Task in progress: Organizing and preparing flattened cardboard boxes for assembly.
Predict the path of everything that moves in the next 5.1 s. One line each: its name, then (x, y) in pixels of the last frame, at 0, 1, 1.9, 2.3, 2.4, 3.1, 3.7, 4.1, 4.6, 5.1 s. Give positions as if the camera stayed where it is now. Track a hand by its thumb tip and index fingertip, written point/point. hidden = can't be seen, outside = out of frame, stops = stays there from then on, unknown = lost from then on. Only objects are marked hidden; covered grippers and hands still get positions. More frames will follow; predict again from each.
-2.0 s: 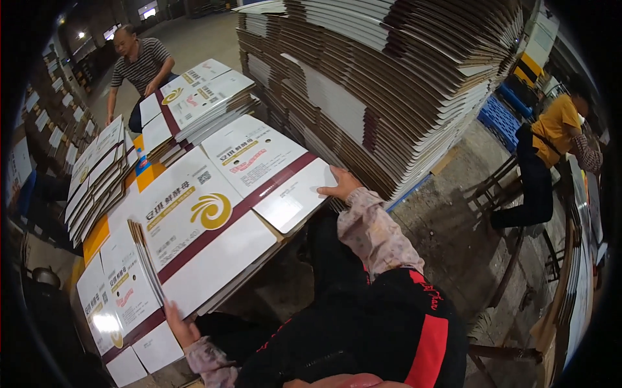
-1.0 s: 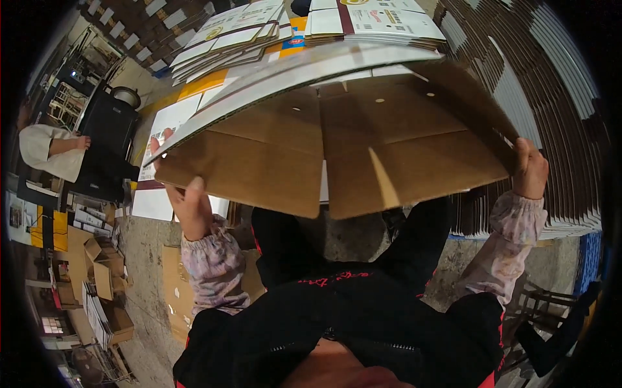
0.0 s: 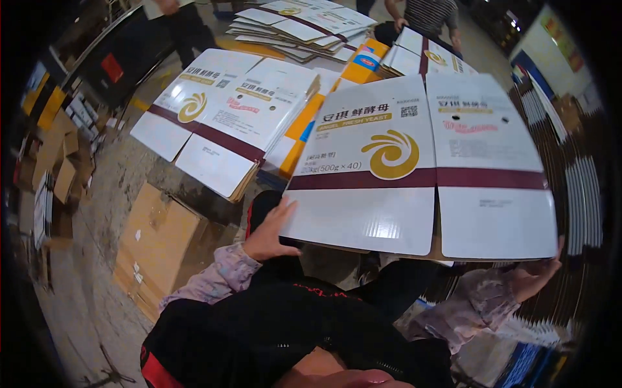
white printed cardboard box with maroon stripe: (423, 163) (200, 100) (194, 116) (199, 115) (206, 112) (227, 109) stops
white printed cardboard box with maroon stripe: hidden (380, 166) (380, 166) (380, 166) (380, 166) (390, 171) (410, 161) (410, 164) (463, 174) (412, 175)
left hand: (297, 248)/(291, 204) (212, 172)/(212, 166) (203, 170)/(201, 188) (197, 169)/(195, 190) (197, 168)/(195, 188) (300, 197)/(295, 182) (283, 150)/(272, 121) (307, 163)/(277, 105) (309, 198)/(306, 144) (275, 227)/(271, 200)
right hand: (555, 262)/(555, 238) (265, 185)/(273, 171) (241, 170)/(247, 166) (236, 171)/(243, 174) (240, 172)/(247, 176) (435, 240)/(456, 237) (453, 269)/(473, 253) (480, 265)/(488, 259) (514, 263)/(502, 246) (512, 261)/(514, 252)

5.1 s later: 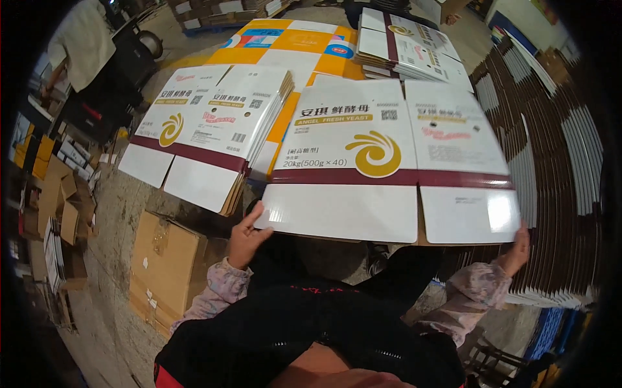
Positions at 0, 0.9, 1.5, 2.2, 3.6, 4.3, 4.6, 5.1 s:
white printed cardboard box with maroon stripe: (394, 160) (188, 101) (171, 129) (177, 138) stops
white printed cardboard box with maroon stripe: (367, 155) (367, 155) (367, 155) (367, 155) (374, 140) (390, 154) (381, 149) (378, 149)
left hand: (271, 232)/(264, 207) (210, 166)/(206, 160) (169, 175)/(157, 178) (171, 183)/(162, 191) (266, 139)/(253, 111) (261, 159)/(236, 99) (200, 153)/(219, 114) (229, 219)/(237, 202)
right hand: (521, 231)/(522, 221) (269, 198)/(281, 183) (242, 188)/(263, 158) (231, 189)/(251, 159) (466, 232)/(481, 220) (527, 202)/(515, 201) (520, 222)/(507, 214) (569, 201)/(562, 177)

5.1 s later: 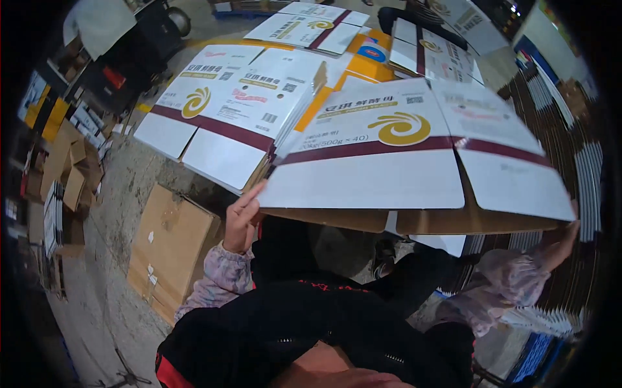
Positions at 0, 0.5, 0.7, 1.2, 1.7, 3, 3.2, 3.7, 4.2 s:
white printed cardboard box with maroon stripe: (413, 150) (324, 98) (256, 100) (249, 122) (213, 96) (221, 109) stops
white printed cardboard box with maroon stripe: (379, 160) (379, 160) (379, 160) (379, 160) (379, 160) (396, 161) (408, 163) (420, 155) (431, 163)
left hand: (255, 200)/(263, 185) (291, 236)/(291, 207) (300, 236)/(300, 209) (258, 195)/(260, 187) (201, 161)/(200, 155) (309, 183)/(300, 169) (303, 174)/(299, 164) (308, 154)/(290, 114) (327, 172)/(306, 104)

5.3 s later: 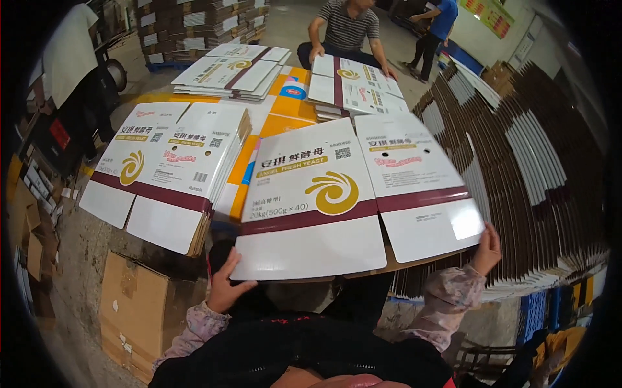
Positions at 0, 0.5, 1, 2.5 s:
white printed cardboard box with maroon stripe: (360, 194) (334, 110) (182, 144) (156, 172)
left hand: (253, 285)/(240, 256) (298, 290)/(272, 243) (252, 254)/(237, 227) (132, 219)/(131, 215)
right hand: (485, 231)/(488, 223) (359, 151)/(347, 143) (285, 215)/(277, 217) (215, 194)/(222, 193)

